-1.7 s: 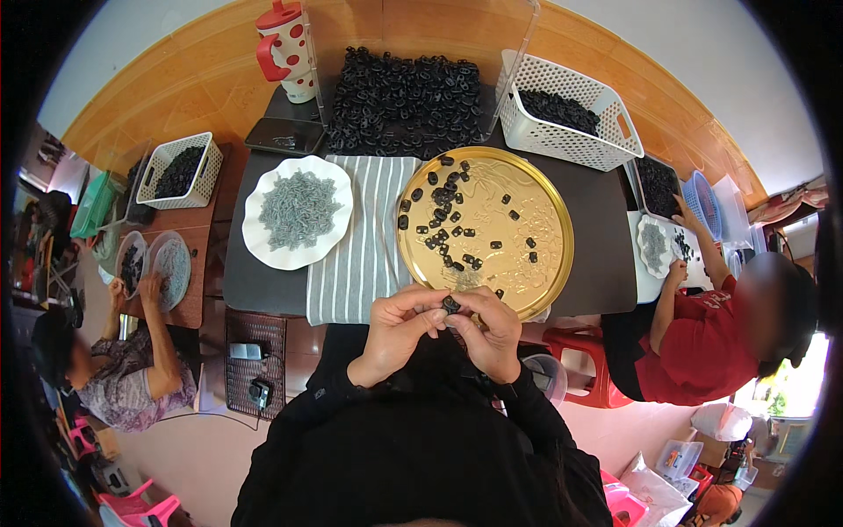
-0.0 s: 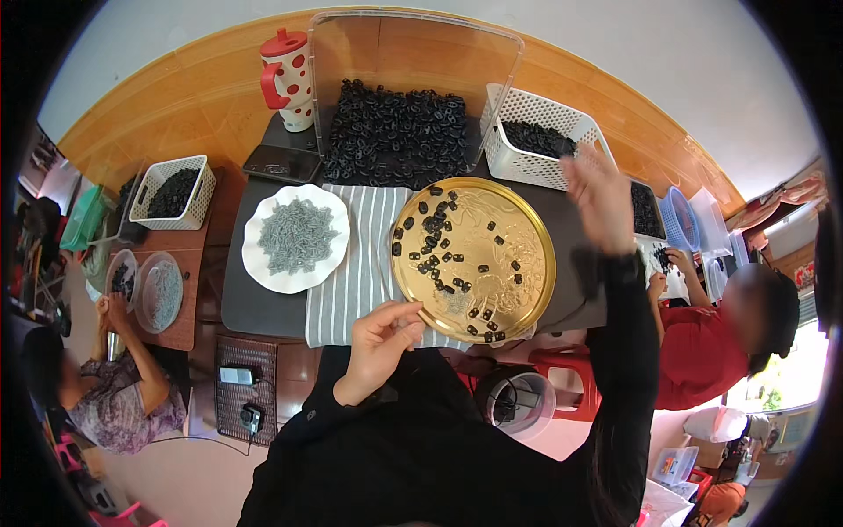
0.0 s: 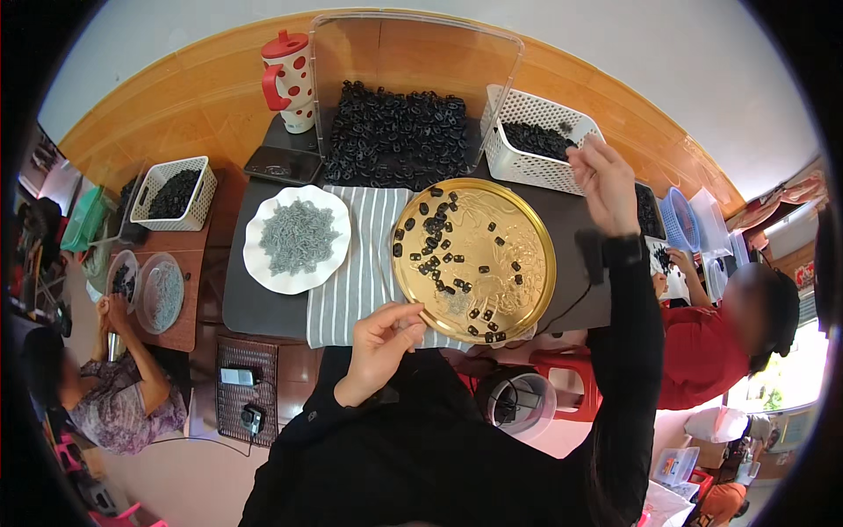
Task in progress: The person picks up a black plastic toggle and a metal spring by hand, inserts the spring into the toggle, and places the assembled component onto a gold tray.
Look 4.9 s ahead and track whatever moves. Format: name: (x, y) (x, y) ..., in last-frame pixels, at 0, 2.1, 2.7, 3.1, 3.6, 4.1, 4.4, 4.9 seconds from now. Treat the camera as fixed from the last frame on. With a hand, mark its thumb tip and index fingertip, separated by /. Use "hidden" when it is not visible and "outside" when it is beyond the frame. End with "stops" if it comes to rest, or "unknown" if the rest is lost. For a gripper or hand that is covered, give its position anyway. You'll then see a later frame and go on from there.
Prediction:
black toggle plunger: hidden hidden hidden (436, 334) (421, 324) (428, 328) stops
left hand: (420, 331)/(423, 307) (378, 298)/(377, 289) (443, 334)/(451, 323) (429, 333)/(436, 320) (413, 325)/(419, 317) (420, 331)/(426, 313) stops
right hand: (588, 145)/(583, 137) (489, 271)/(491, 265) (456, 349)/(457, 335) (448, 346)/(446, 333) (444, 332)/(437, 313) (437, 320)/(433, 318) (435, 322)/(433, 321) (432, 327)/(431, 326)

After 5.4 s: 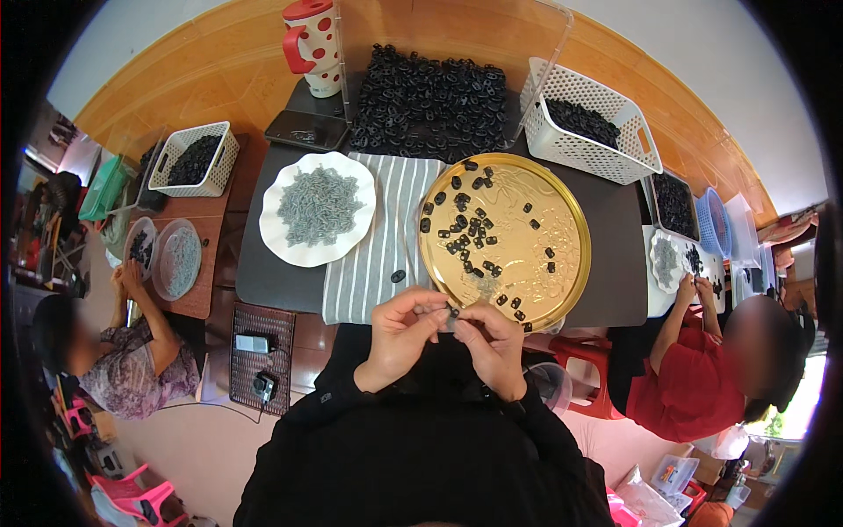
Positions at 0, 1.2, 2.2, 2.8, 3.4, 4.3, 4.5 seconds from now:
black oval toggle shell: (398, 275) (412, 291) (426, 291) (426, 296) (426, 301) (431, 314) (435, 312)
black toggle plunger: (453, 314) (421, 308) (429, 299) hidden hidden hidden hidden
left hand: (444, 315)/(449, 298) (402, 291)/(411, 278) (426, 310)/(427, 282) (427, 311)/(427, 285) (423, 312)/(426, 291) (428, 325)/(434, 302) (432, 323)/(439, 297)
right hand: (459, 324)/(457, 317) (432, 309)/(432, 314) (439, 299)/(437, 305) (440, 304)/(434, 306) (437, 310)/(433, 308) (435, 318)/(439, 306) (447, 315)/(448, 298)

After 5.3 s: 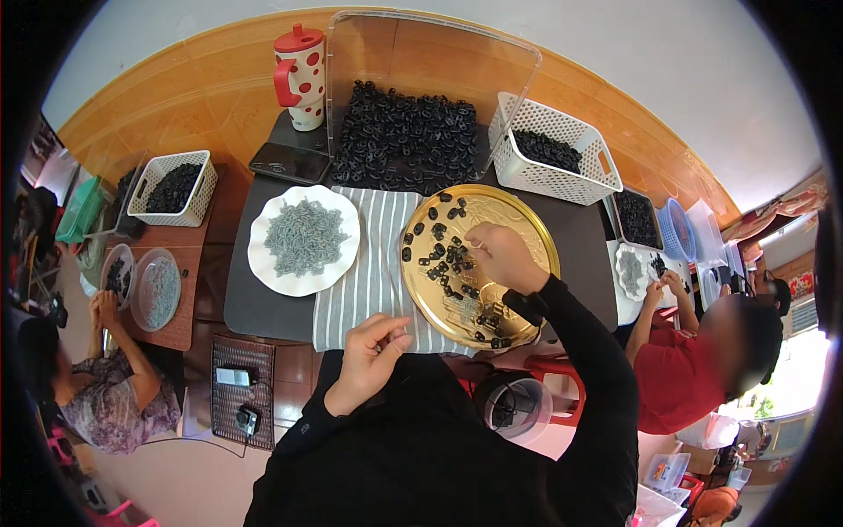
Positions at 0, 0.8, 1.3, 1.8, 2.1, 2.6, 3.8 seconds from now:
black toggle plunger: hidden hidden hidden hidden hidden (484, 326) (470, 313)
left hand: (406, 339)/(410, 322) (416, 334)/(420, 322) (442, 310)/(446, 304) (447, 309)/(452, 301) (442, 309)/(449, 301) (440, 306)/(441, 305) (460, 315)/(465, 310)
right hand: (476, 250)/(471, 241) (475, 249)/(474, 243) (510, 326)/(508, 320) (502, 332)/(502, 326) (502, 330)/(501, 324) (490, 330)/(489, 324) (475, 318)/(478, 307)

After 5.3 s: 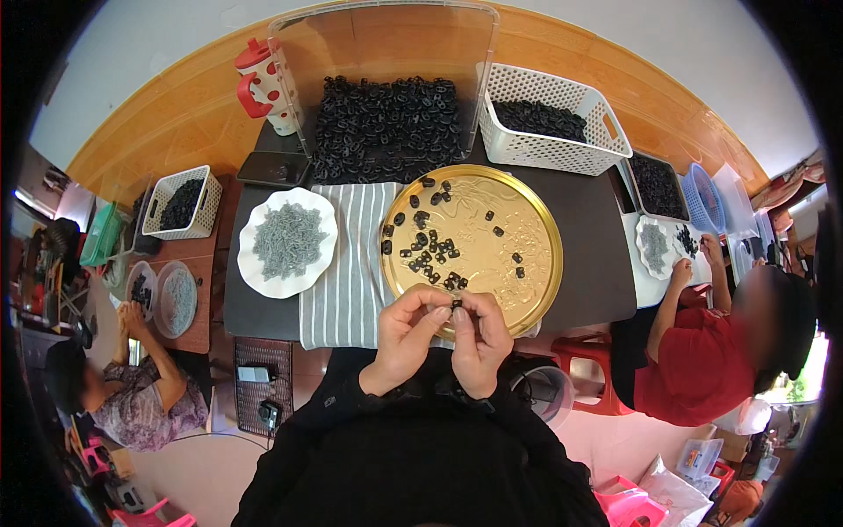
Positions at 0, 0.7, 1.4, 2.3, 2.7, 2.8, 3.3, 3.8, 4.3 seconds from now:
black toggle plunger: (457, 304) (449, 313) (466, 313) (435, 312) (425, 310) (425, 311) (425, 314) hidden hidden
black oval toggle shell: (386, 246) (386, 246) hidden (406, 305) (406, 305) (408, 307) (418, 308) (418, 306) (416, 313)
left hand: (444, 312)/(447, 302) (437, 316)/(441, 311) (384, 261)/(382, 241) (401, 306)/(408, 291) (399, 309)/(404, 293) (400, 310)/(406, 294) (409, 313)/(414, 298) (419, 323)/(417, 296) (415, 328)/(418, 303)
right hand: (459, 311)/(461, 298) (452, 322)/(452, 315) (473, 317)/(474, 315) (443, 314)/(443, 308) (429, 316)/(432, 305) (430, 317)/(432, 307) (431, 317)/(432, 309) (432, 313)/(432, 306) (427, 322)/(429, 307)

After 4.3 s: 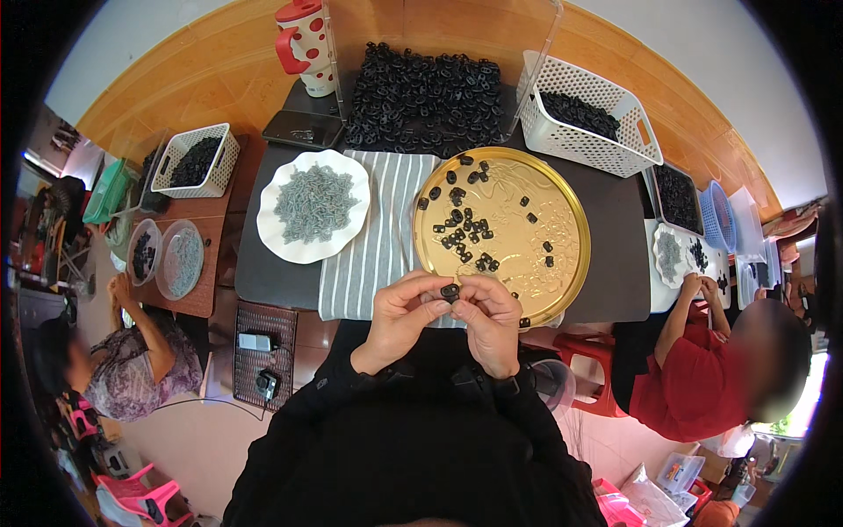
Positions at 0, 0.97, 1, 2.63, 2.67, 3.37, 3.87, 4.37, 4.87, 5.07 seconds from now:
black oval toggle shell: (435, 192) (435, 192) (435, 192) hidden hidden (401, 276) stops
black toggle plunger: hidden hidden hidden hidden hidden hidden (491, 289) (479, 297) (471, 296) (464, 289)
left hand: (446, 306)/(452, 281) (448, 311)/(456, 292) (448, 311)/(457, 292) (425, 299)/(435, 286) (432, 306)/(442, 294) (398, 281)/(401, 269) (452, 302)/(460, 290) (472, 304)/(482, 291) (459, 295)/(468, 292) (452, 292)/(459, 283)
right hand: (460, 302)/(463, 286) (459, 310)/(464, 299) (462, 309)/(467, 298) (457, 303)/(457, 293) (456, 316)/(454, 306) (501, 269)/(504, 263) (502, 293)/(499, 285) (491, 299)/(485, 289) (520, 287)/(517, 278) (513, 288)/(510, 280)

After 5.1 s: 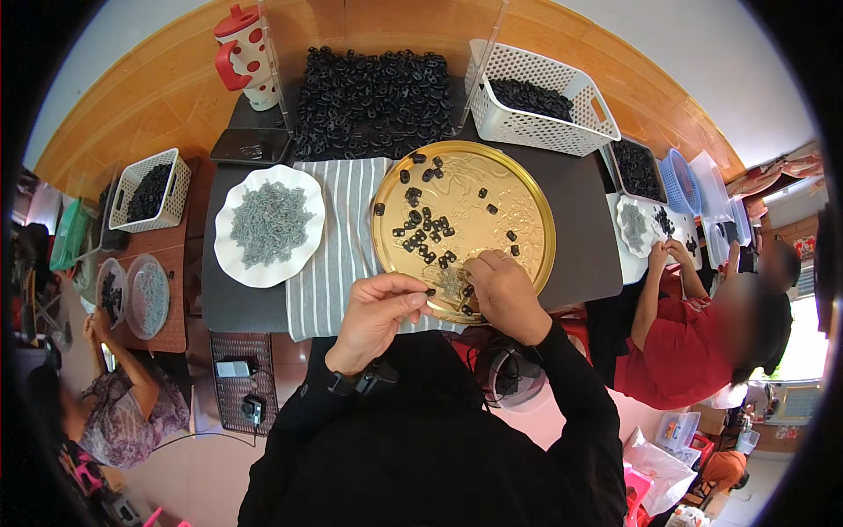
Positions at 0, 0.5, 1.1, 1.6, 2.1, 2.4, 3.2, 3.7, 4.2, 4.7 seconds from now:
black toggle plunger: (431, 291) (426, 291) (427, 311) (426, 316) (427, 320) (426, 321) (404, 323) (339, 323) (329, 321) (331, 322)
left hand: (419, 296)/(426, 286) (420, 302)/(420, 282) (425, 319)/(431, 295) (421, 324)/(427, 296) (422, 327)/(426, 299) (420, 328)/(426, 301) (399, 327)/(395, 297) (336, 329)/(328, 301) stops
right hand: (481, 282)/(476, 275) (467, 275)/(465, 267) (439, 302)/(435, 300) (434, 308)/(430, 306) (434, 309)/(430, 310) (433, 312)/(430, 313) (439, 295)/(437, 304) (380, 290)/(375, 278) (377, 292)/(368, 278) (375, 305)/(370, 297)

